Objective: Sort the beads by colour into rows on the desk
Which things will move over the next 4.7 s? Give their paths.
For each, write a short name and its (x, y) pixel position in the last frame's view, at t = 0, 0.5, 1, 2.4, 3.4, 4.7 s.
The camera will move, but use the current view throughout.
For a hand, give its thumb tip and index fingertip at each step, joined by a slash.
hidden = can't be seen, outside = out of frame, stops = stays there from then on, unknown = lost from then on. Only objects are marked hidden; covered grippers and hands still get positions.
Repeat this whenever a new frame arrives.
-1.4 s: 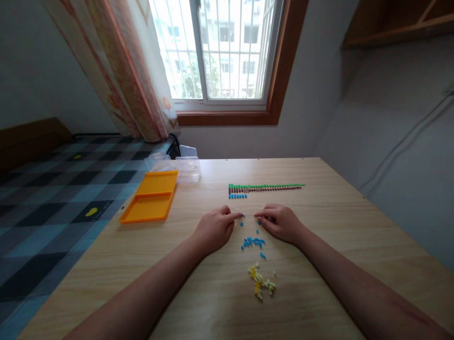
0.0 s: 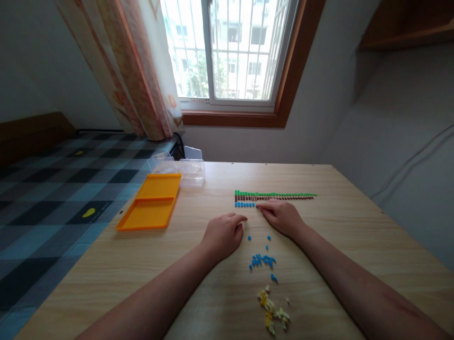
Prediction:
left hand: (240, 225)/(247, 222) (240, 225)/(247, 219) (239, 228)/(245, 228) (240, 235)/(251, 237) (240, 230)/(252, 231) (238, 229)/(250, 229)
right hand: (263, 209)/(257, 208) (262, 208)/(256, 205) (264, 216)/(256, 217) (269, 217)/(268, 219) (264, 206)/(259, 205) (269, 212)/(264, 213)

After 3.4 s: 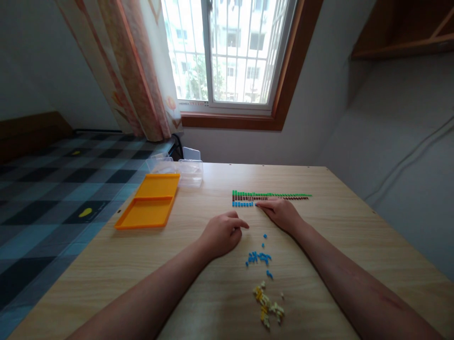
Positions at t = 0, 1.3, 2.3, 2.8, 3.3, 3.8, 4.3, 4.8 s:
small blue bead: (265, 236) (265, 236) (259, 205) stops
left hand: (237, 229)/(249, 230) (235, 228)/(247, 228) (235, 228)/(246, 229) (235, 228)/(246, 230) (236, 228)/(247, 230) (235, 224)/(243, 225) (245, 228)/(244, 228) (252, 257)/(236, 249)
right hand: (260, 206)/(255, 205) (266, 212)/(260, 213) (263, 206)/(259, 205) (262, 206)/(258, 206) (263, 206)/(258, 205) (264, 207)/(259, 206) (265, 239)/(260, 238) (263, 244)/(262, 246)

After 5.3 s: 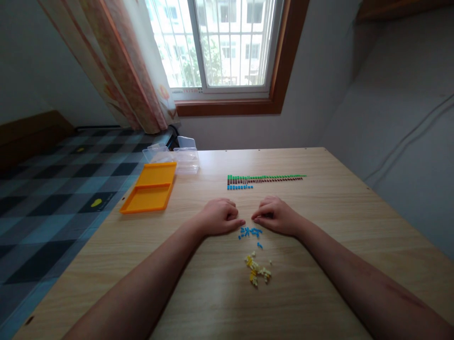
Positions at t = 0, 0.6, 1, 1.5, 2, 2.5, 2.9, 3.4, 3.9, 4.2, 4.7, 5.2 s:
small blue bead: hidden hidden hidden (257, 229) (254, 219) (256, 212) stops
left hand: (242, 223)/(227, 225) (242, 225)/(227, 225) (241, 225)/(227, 224) (242, 228)/(227, 224) (243, 220)/(226, 223) (243, 218)/(226, 222) (244, 221)/(234, 223) (247, 227)/(251, 229) (244, 228)/(249, 229) (245, 228)/(249, 229) (245, 219)/(248, 221) (241, 219)/(248, 215)
right hand: (255, 220)/(253, 223) (258, 221)/(257, 225) (263, 227)/(262, 229) (261, 230)/(256, 232) (257, 220)/(255, 223) (259, 212)/(258, 214) (258, 214)/(257, 215) (259, 230)/(255, 234) (259, 229)/(256, 235) (258, 219)/(255, 223) (259, 216)/(257, 219) (259, 217)/(256, 219)

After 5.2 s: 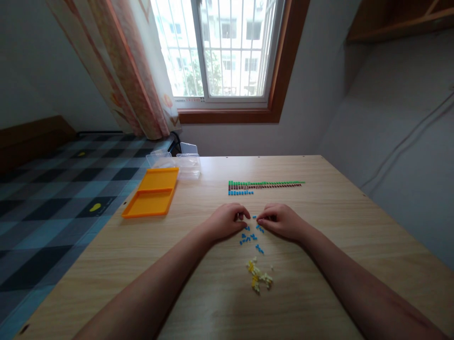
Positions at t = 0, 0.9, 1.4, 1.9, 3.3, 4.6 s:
left hand: (243, 224)/(250, 220) (245, 217)/(250, 220) (245, 220)/(248, 221) (245, 215)/(248, 217) (247, 235)/(248, 229) (241, 237)/(240, 229)
right hand: (261, 222)/(257, 224) (260, 221)/(256, 223) (259, 219)/(256, 221) (258, 219)/(257, 218) (260, 239)/(258, 242) (258, 242)/(248, 246)

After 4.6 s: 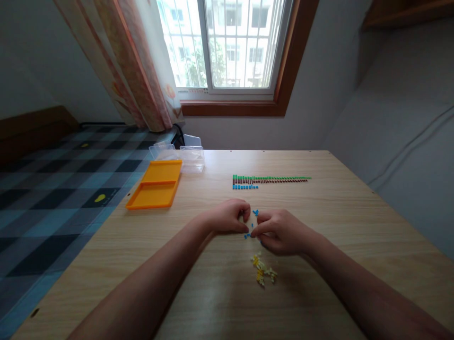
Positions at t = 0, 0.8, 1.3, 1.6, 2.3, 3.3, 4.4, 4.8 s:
left hand: (245, 231)/(244, 222) (251, 211)/(242, 212) (247, 224)/(237, 216) (244, 234)/(237, 224) (245, 237)/(245, 233) (245, 206)/(244, 203) (241, 198)/(244, 199) (242, 199)/(244, 200)
right hand: (262, 236)/(252, 240) (271, 211)/(263, 211) (272, 235)/(267, 239) (273, 237)/(268, 242) (274, 213)/(271, 214) (264, 209)/(255, 208) (269, 199)/(263, 199) (267, 202)/(267, 204)

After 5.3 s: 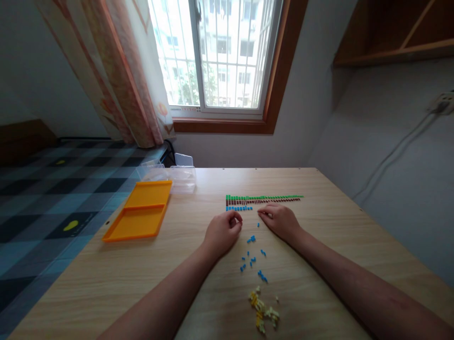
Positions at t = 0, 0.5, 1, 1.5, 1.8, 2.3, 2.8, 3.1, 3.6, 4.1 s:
right hand: (261, 212)/(258, 214) (257, 210)/(253, 210) (257, 210)/(253, 209) (257, 210)/(253, 210) (257, 209)/(253, 210) (256, 208)/(252, 208) (256, 208)/(253, 208) (257, 208)/(254, 207) (257, 210)/(253, 209) (262, 227)/(261, 228)

